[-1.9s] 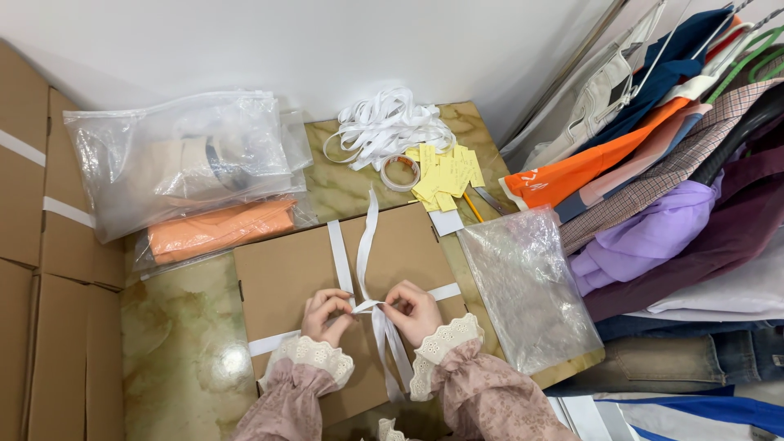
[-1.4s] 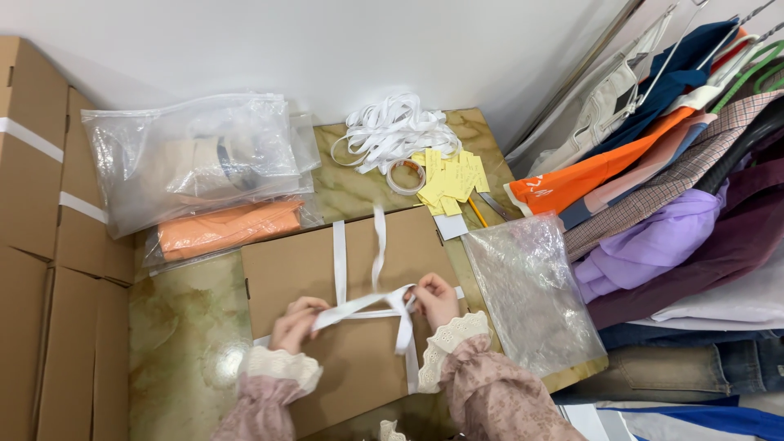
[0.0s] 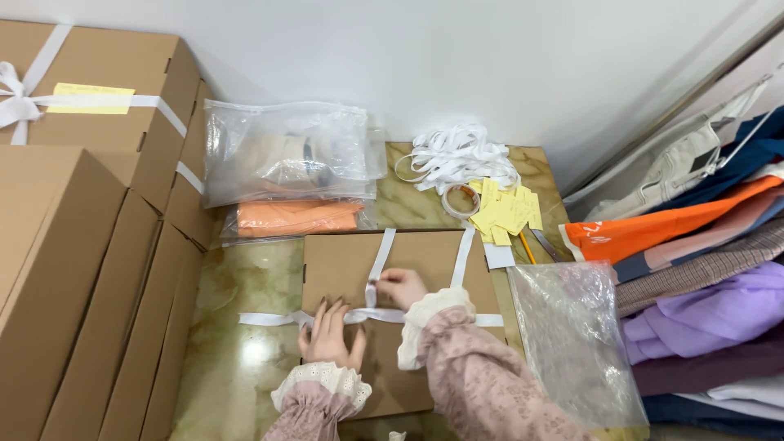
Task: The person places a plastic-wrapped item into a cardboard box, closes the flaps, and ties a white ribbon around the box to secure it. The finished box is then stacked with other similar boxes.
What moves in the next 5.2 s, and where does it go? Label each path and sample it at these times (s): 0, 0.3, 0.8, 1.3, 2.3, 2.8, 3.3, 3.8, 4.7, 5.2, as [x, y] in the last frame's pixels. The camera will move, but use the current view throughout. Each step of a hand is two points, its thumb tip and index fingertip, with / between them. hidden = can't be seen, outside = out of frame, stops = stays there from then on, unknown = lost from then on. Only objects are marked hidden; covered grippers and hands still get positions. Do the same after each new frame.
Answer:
long white ribbon: [371, 312] [383, 298] [455, 323] [451, 320] [476, 341] [435, 324] [415, 288] [434, 264] [479, 174] [544, 96]
left hand: [361, 330]/[351, 306] [384, 307]/[364, 283] [385, 179]/[394, 189] [420, 287]/[399, 277] [395, 334]/[390, 319] [397, 334]/[387, 327] [349, 326]/[345, 343] [373, 270]/[373, 303] [330, 252]/[333, 265] [362, 209]/[364, 236]
right hand: [375, 282]/[378, 286] [396, 237]/[395, 236] [468, 245]/[460, 240] [444, 341]/[456, 340] [630, 366]/[635, 355] [452, 351]/[463, 312] [485, 263]/[477, 274] [496, 216]/[487, 243] [599, 102]/[588, 156] outside/[618, 30]

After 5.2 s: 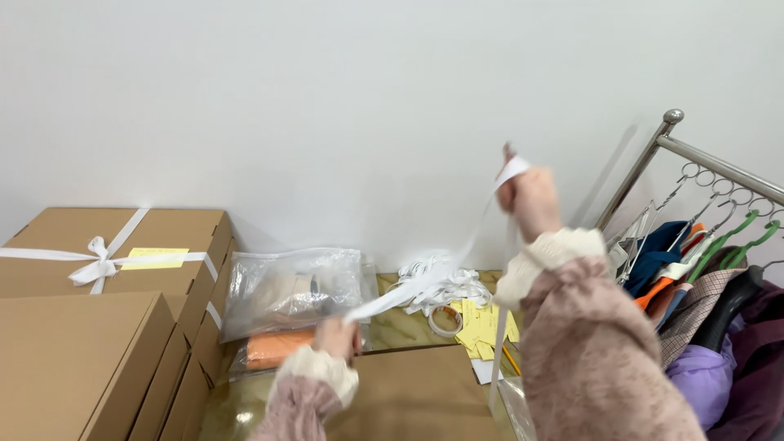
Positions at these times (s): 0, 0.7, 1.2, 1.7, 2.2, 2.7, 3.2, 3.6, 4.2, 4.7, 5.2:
long white ribbon: [472, 239] [493, 213] [535, 249] [461, 280] [389, 295] [401, 282] [386, 297] [424, 301] [438, 314] [403, 352] [417, 359]
left hand: [360, 326]/[362, 349] [486, 324]/[478, 325] [397, 291]/[388, 308] [347, 275]/[333, 292] [346, 258]/[338, 279] [413, 236]/[414, 254] [295, 283]/[300, 303] [368, 366]/[339, 310] [409, 352]/[402, 370] [392, 324]/[398, 327] [420, 334]/[417, 336]
right hand: [501, 178]/[500, 204] [511, 118]/[512, 168] [670, 198]/[666, 199] [599, 284]/[589, 295] [498, 344]/[507, 325] [383, 341]/[377, 323] [455, 313]/[472, 327] [433, 301]/[446, 311] [475, 285]/[477, 300] [429, 382]/[428, 383] [442, 370]/[427, 335]

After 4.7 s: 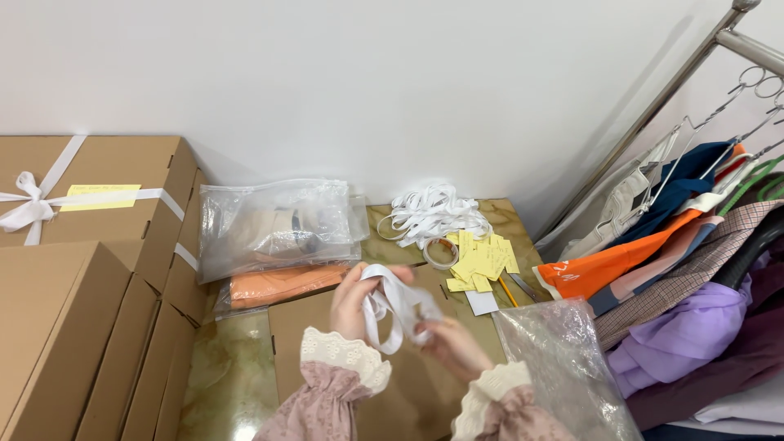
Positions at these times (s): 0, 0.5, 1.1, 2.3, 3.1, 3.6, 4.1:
long white ribbon: [392, 304] [409, 311] [442, 316] [437, 195] hidden hidden hidden
left hand: [377, 279]/[385, 282] [412, 285]/[408, 286] [404, 302]/[409, 297] unknown
right hand: [422, 329]/[421, 330] [437, 324]/[420, 282] [424, 309]/[421, 310] [442, 185]/[443, 186] [428, 209]/[458, 188] [402, 226]/[425, 206] [406, 215]/[424, 209]

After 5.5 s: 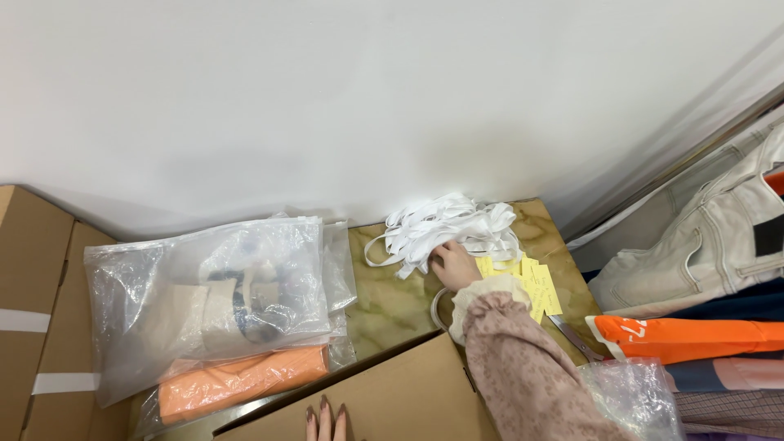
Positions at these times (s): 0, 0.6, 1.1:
right hand: [433, 261]/[433, 256] [441, 260]/[442, 259] [453, 272]/[450, 274]

